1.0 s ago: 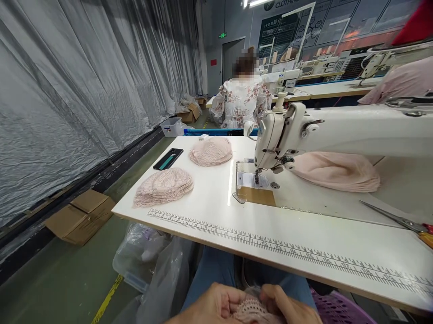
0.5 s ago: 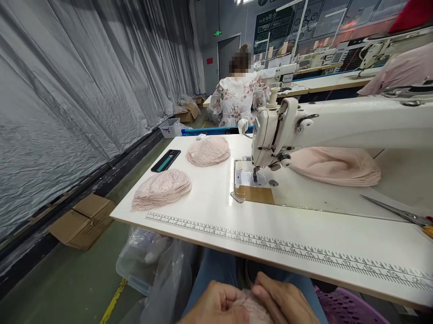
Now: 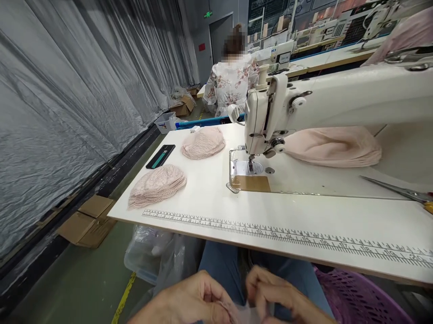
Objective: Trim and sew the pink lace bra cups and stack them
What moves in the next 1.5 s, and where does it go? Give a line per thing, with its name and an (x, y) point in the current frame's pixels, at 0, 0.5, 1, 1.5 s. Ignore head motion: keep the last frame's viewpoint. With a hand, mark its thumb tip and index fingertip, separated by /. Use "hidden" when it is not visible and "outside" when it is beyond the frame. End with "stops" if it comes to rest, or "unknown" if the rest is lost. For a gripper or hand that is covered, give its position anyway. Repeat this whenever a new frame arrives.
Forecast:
stack of pink lace pieces: (242, 316) (234, 322) outside outside
left hand: (233, 323)/(240, 321) outside/(236, 322) outside outside

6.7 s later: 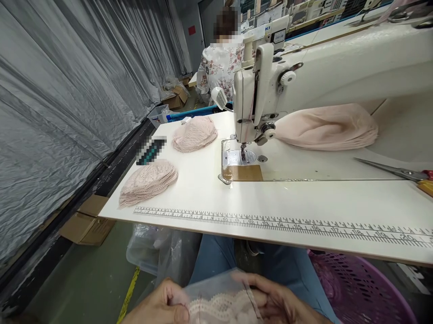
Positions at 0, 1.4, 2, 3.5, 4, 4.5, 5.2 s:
stack of pink lace pieces: (220, 307) (219, 307) (224, 319) hidden (352, 168) stops
stack of sheer pink mesh pieces: hidden hidden hidden (218, 199) (212, 198) (208, 196) (206, 196)
left hand: (185, 315)/outside (191, 320)/outside outside (229, 181)/(260, 179) (225, 227)/(220, 219) (247, 214)/(241, 199) (241, 208)/(238, 200)
right hand: outside/(237, 274) (254, 304)/(245, 288) outside/(231, 290) unknown

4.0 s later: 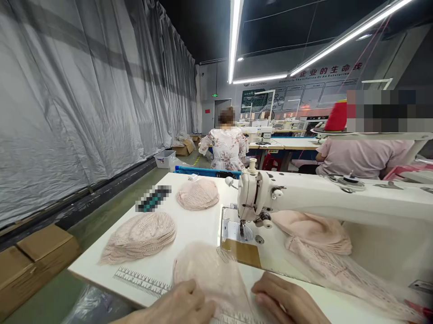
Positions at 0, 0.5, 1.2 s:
stack of sheer pink mesh pieces: (208, 277) (202, 271) (200, 271)
left hand: outside/(214, 311) (243, 311)/(237, 286) (237, 300)/(234, 287)
right hand: (256, 287)/(256, 301) (249, 285)/(245, 282) (247, 277)/(247, 287)

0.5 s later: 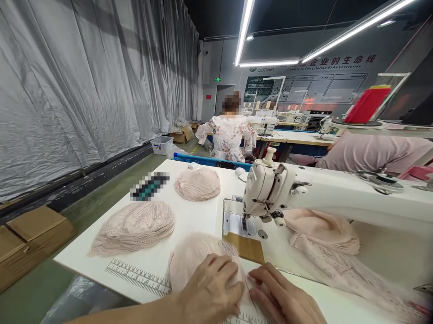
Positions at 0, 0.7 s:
left hand: (247, 313)/(241, 285) (241, 301)/(237, 286)
right hand: (255, 286)/(249, 282) (252, 277)/(251, 288)

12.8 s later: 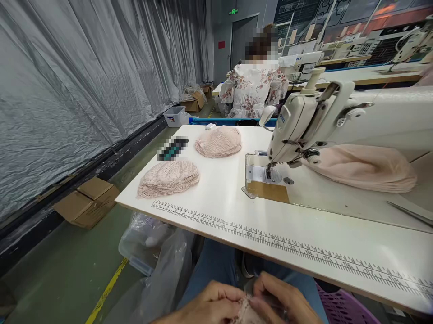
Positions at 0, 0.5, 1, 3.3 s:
stack of pink lace pieces: (247, 312) (248, 318) outside (244, 318)
left hand: (249, 309)/(257, 323) (236, 312)/(234, 318) (233, 320)/outside outside

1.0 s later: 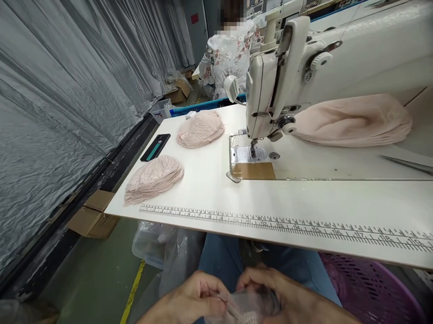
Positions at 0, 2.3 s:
stack of pink lace pieces: (242, 311) (242, 299)
left hand: (225, 306)/(231, 307) outside/(237, 311)
right hand: outside/(242, 294) (236, 308)/outside

